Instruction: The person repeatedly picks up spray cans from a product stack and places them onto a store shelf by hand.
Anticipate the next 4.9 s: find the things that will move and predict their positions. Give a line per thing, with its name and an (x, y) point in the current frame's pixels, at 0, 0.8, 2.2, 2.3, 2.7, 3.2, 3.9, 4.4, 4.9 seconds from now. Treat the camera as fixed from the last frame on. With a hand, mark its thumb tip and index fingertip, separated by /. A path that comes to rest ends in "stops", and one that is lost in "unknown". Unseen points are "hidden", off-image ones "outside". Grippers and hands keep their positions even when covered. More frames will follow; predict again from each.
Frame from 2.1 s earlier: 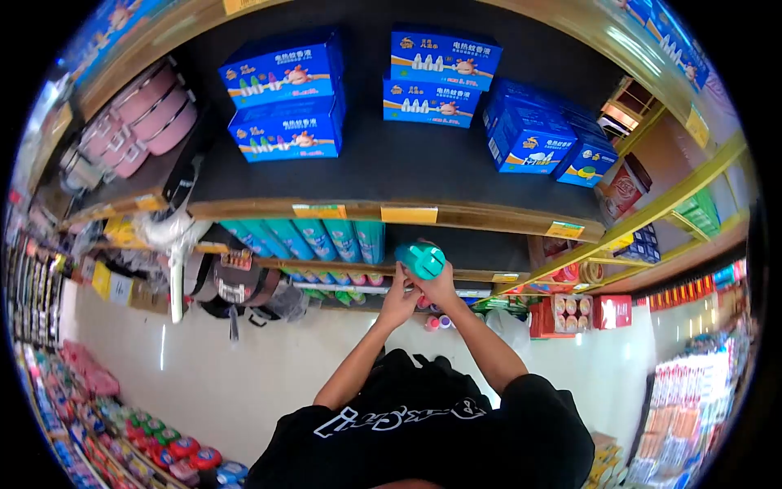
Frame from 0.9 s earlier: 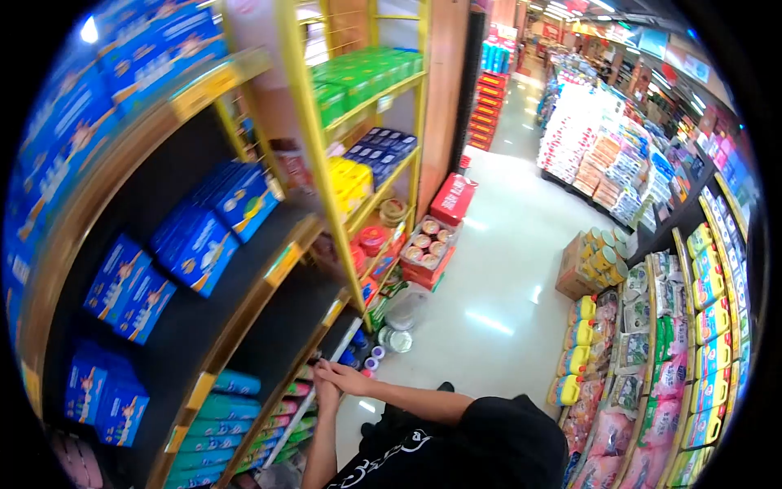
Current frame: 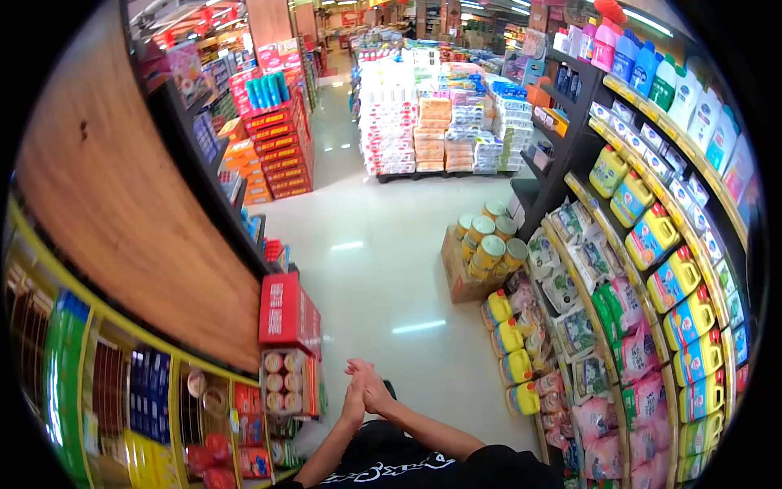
teal and blue spray can: (272, 89) (272, 89) (272, 89) (272, 89) (272, 89) (272, 89) (277, 86) (315, 97) (356, 116)
left hand: (356, 373)/(364, 361) (367, 183)/(364, 180) (300, 117)/(295, 120) (296, 111)/(293, 115) (290, 102)/(288, 106) (274, 91)/(276, 95) (274, 93)/(274, 95) (315, 108)/(318, 106) (337, 126)/(348, 127)
right hand: (351, 379)/(350, 362) (347, 196)/(352, 184) (291, 124)/(296, 122) (288, 119)/(293, 116) (285, 111)/(287, 110) (274, 90)/(281, 90) (274, 88)/(279, 84) (308, 97)/(318, 92) (341, 108)/(353, 111)

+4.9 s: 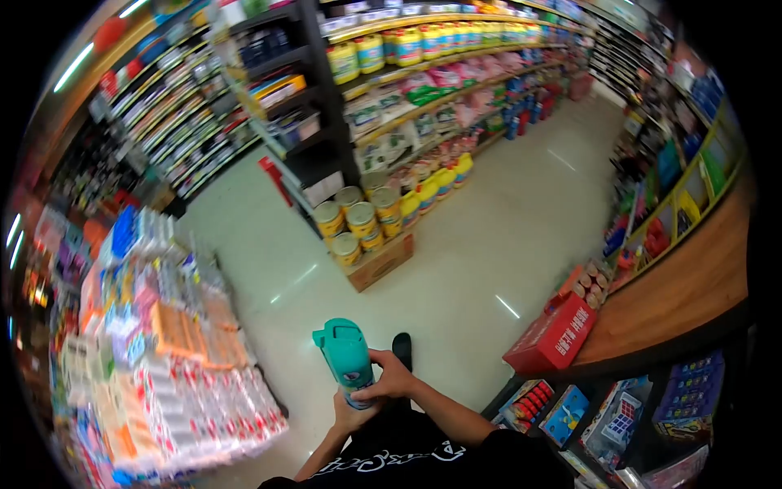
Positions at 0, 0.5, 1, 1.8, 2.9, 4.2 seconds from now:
teal and blue spray can: (348, 361) (473, 188) (529, 147) (593, 122) (658, 151) (671, 173)
left hand: (383, 401)/(367, 381) (465, 245)/(470, 232) (518, 179)/(516, 173) (583, 136)/(583, 137) (653, 162)/(659, 162) (661, 185)/(662, 189)
right hand: (356, 396)/(348, 366) (475, 198)/(458, 184) (522, 146)/(522, 145) (586, 118)/(589, 122) (656, 150)/(665, 152) (665, 162)/(672, 172)

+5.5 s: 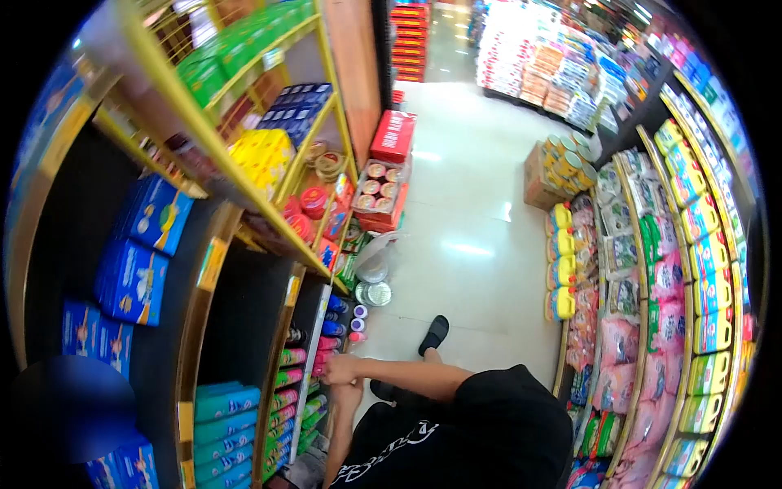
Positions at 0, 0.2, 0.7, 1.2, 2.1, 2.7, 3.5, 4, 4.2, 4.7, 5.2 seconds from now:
left hand: (360, 374)/(350, 368) (406, 345)/(397, 347) (498, 283)/(498, 262) (500, 215)/(493, 202) (534, 156)/(539, 160) (548, 153)/(547, 153) (531, 124)/(534, 121) (496, 102)/(499, 100) (487, 90)/(493, 89) (477, 42)/(479, 46) (456, 22)/(458, 25)
right hand: (327, 383)/(334, 377) (378, 344)/(382, 343) (481, 252)/(479, 254) (495, 186)/(492, 187) (548, 142)/(547, 148) (555, 139)/(554, 144) (527, 106)/(526, 113) (493, 81)/(492, 87) (494, 74)/(493, 79) (470, 36)/(468, 42) (451, 15)/(450, 20)

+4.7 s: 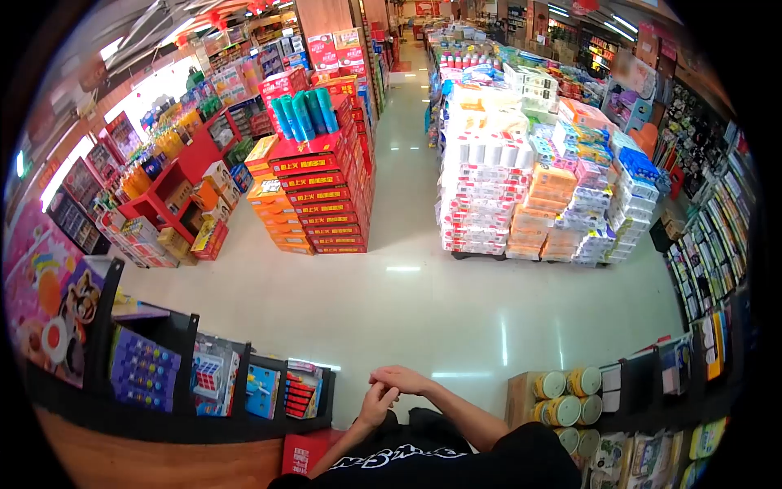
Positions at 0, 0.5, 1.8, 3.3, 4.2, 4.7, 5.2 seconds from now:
teal and blue spray can: (326, 110) (326, 110) (325, 104) (436, 312) outside hidden hidden
left hand: (393, 387)/(398, 392) (359, 260)/(363, 269) (327, 120)/(323, 123) (393, 286)/(410, 300) outside outside unknown
right hand: (374, 373)/(373, 386) (343, 243)/(344, 264) (323, 111)/(335, 103) (430, 289)/(439, 311) outside unknown

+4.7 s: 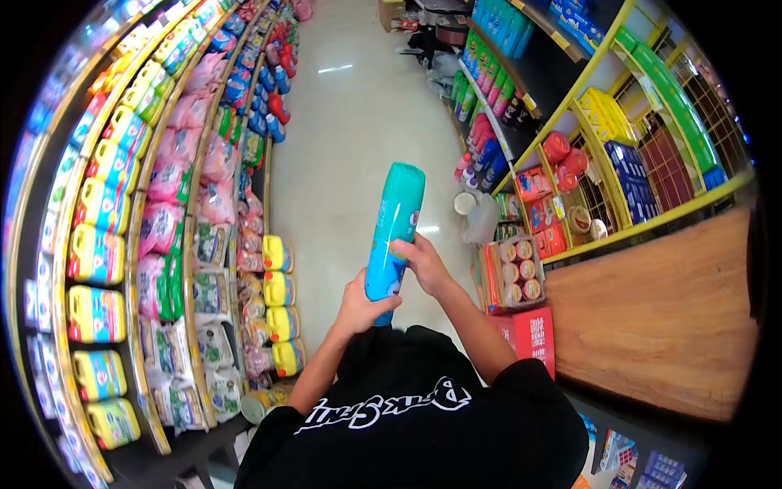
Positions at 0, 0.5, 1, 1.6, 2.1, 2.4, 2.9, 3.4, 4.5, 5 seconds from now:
teal and blue spray can: (393, 238) (441, 115) (471, 62) (514, 44) (520, 43) (520, 44) (520, 44) hidden hidden hidden
left hand: (398, 299)/(384, 279) (426, 148)/(416, 141) (466, 84)/(461, 80) (502, 51)/(512, 48) (508, 48)/(513, 46) (507, 52)/(513, 52) (469, 131)/(476, 143) (431, 181)/(446, 224) outside outside
right hand: (395, 245)/(387, 236) (427, 115)/(436, 119) (460, 67)/(478, 67) (510, 38)/(526, 36) (513, 34)/(522, 43) (511, 38)/(522, 50) (498, 102)/(498, 126) (470, 220)/(472, 245) outside outside

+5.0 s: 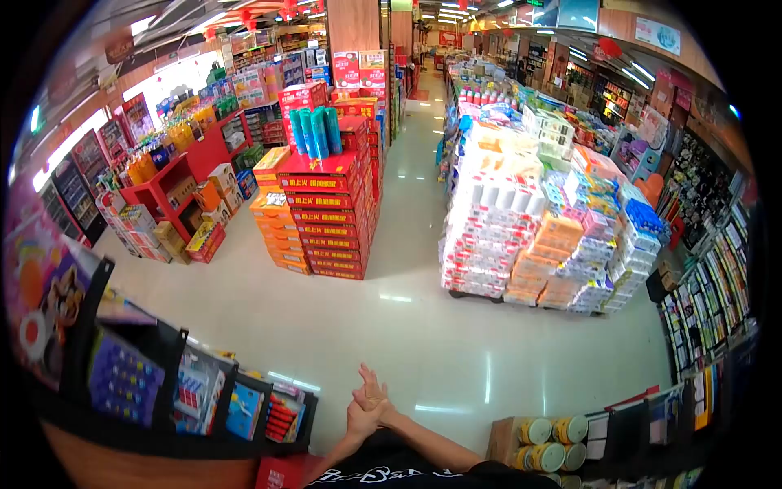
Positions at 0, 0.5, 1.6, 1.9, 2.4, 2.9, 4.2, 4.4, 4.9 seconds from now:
teal and blue spray can: (320, 133) (320, 133) (320, 133) (319, 133) (333, 150) (408, 220) outside hidden hidden
left hand: (387, 400)/(374, 379) (353, 279)/(349, 282) (323, 146)/(313, 144) (319, 145)/(312, 141) (331, 160)/(331, 153) (387, 237)/(403, 230) outside outside unknown
right hand: (351, 394)/(362, 367) (328, 283)/(351, 260) (313, 142)/(330, 139) (312, 135)/(326, 131) (329, 151)/(347, 142) (388, 212)/(412, 215) outside unknown

